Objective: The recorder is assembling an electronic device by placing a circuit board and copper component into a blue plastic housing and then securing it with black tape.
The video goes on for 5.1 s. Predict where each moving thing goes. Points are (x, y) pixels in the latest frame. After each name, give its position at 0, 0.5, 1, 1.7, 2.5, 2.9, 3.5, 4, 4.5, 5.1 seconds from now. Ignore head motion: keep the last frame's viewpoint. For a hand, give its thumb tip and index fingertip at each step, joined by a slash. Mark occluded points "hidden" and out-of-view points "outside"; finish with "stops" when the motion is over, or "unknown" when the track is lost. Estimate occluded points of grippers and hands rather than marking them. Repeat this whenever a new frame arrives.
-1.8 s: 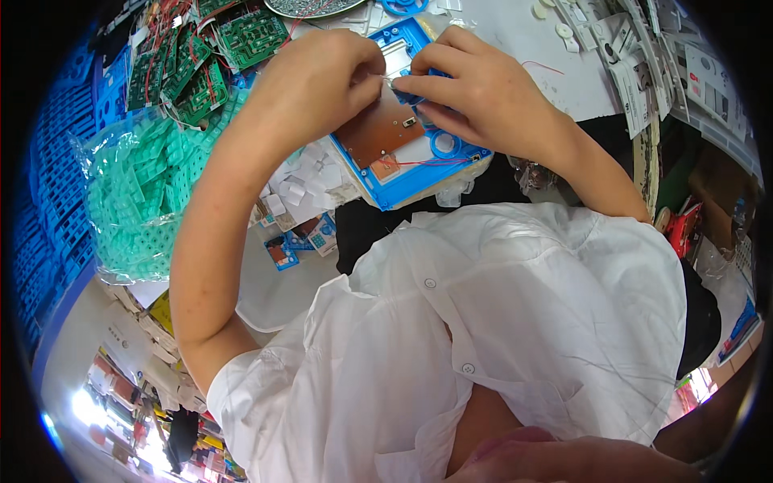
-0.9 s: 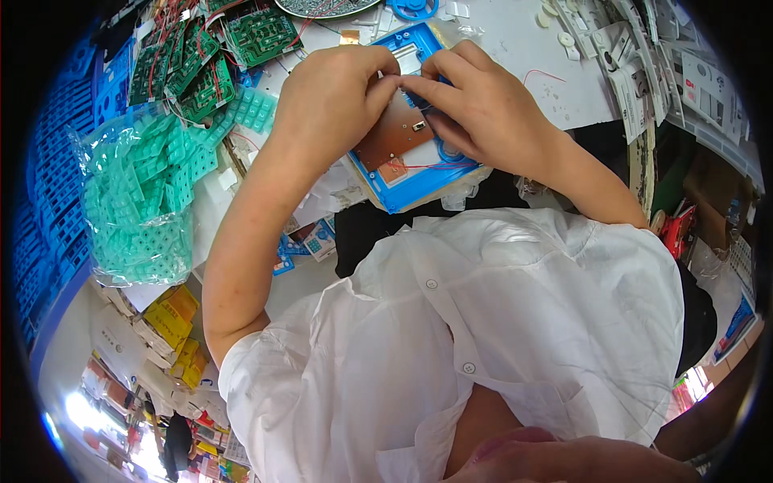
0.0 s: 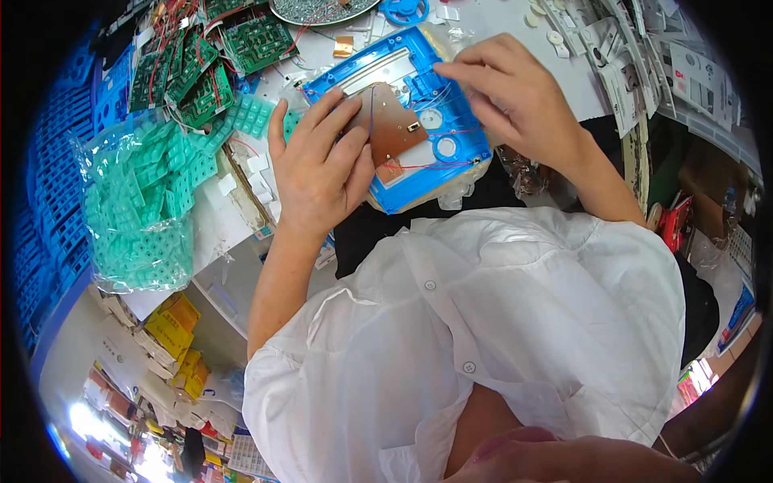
brown circuit board: (386, 126) (387, 125) (379, 126) (389, 118) (375, 118) (370, 123) stops
small wired switch: hidden hidden hidden (299, 85) (299, 85) (304, 82) (353, 105) (359, 105) (373, 125) (373, 125)
left hand: (360, 147)/(364, 130) (360, 157)/(369, 128) (355, 196)/(366, 172) (369, 138)/(366, 99) (390, 191)/(392, 152) (311, 98)/(302, 79) (349, 113)/(346, 105) (356, 114)/(351, 110) (366, 132)/(364, 124) (366, 134)/(366, 119)
right hand: (470, 99)/(441, 74) (444, 125)/(418, 96) (475, 94)/(449, 71) unknown

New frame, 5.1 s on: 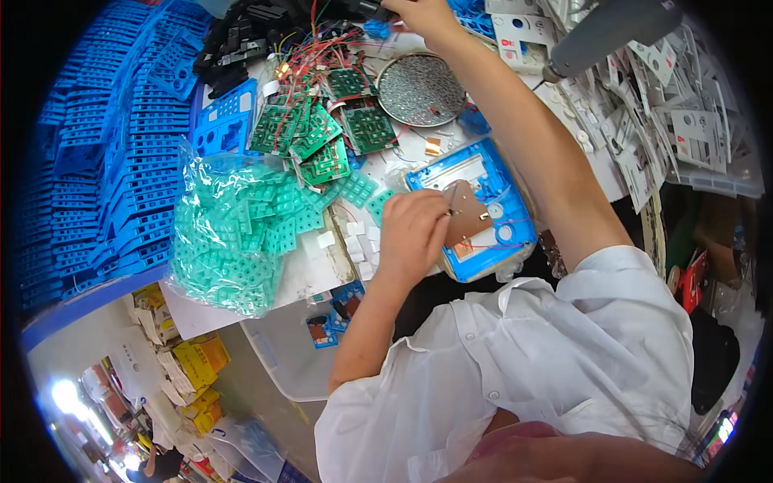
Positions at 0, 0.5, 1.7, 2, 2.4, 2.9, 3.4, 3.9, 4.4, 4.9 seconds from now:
black plastic compartment: (372, 10) (495, 200) (483, 217) (479, 217) (468, 204) (467, 206) (462, 217) (461, 218) (459, 221) (469, 220)
small wired switch: (449, 213) (435, 202) (438, 199) (448, 197) (450, 194) (457, 194) hidden hidden hidden (465, 206)
left hand: (444, 219)/(446, 207) (430, 208)/(431, 201) (433, 206)/(434, 199) (441, 205)/(440, 197) (439, 202)/(439, 193) (445, 204)/(441, 199) (447, 206)/(443, 203) (448, 207)/(444, 205) (452, 200)/(443, 202) (457, 202)/(451, 200)
right hand: (382, 5)/outside (516, 186)/(498, 179) (508, 207)/(495, 171) (506, 221)/(487, 192) (493, 211)/(476, 184) (495, 213)/(468, 185) (492, 219)/(467, 202) (490, 224)/(469, 204) (489, 227)/(469, 202) (495, 231)/(470, 197)

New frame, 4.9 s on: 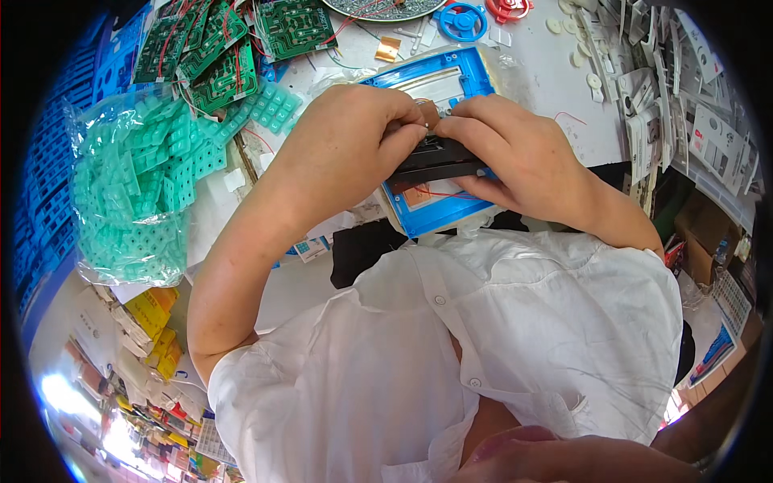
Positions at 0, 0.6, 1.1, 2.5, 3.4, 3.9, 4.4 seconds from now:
black plastic compartment: (435, 161) (428, 167) (426, 168) (414, 169) (431, 165) (439, 160) (439, 160)
left hand: (419, 130)/(410, 125) (396, 146)/(392, 139) (395, 148)/(398, 139) (402, 139)/(400, 140) (408, 134)/(401, 131) outside outside
right hand: (466, 174)/(440, 127) (474, 178)/(435, 134) (471, 175)/(431, 138) (452, 178)/(432, 145) (461, 179)/(445, 131) (550, 141)/(566, 78) unknown

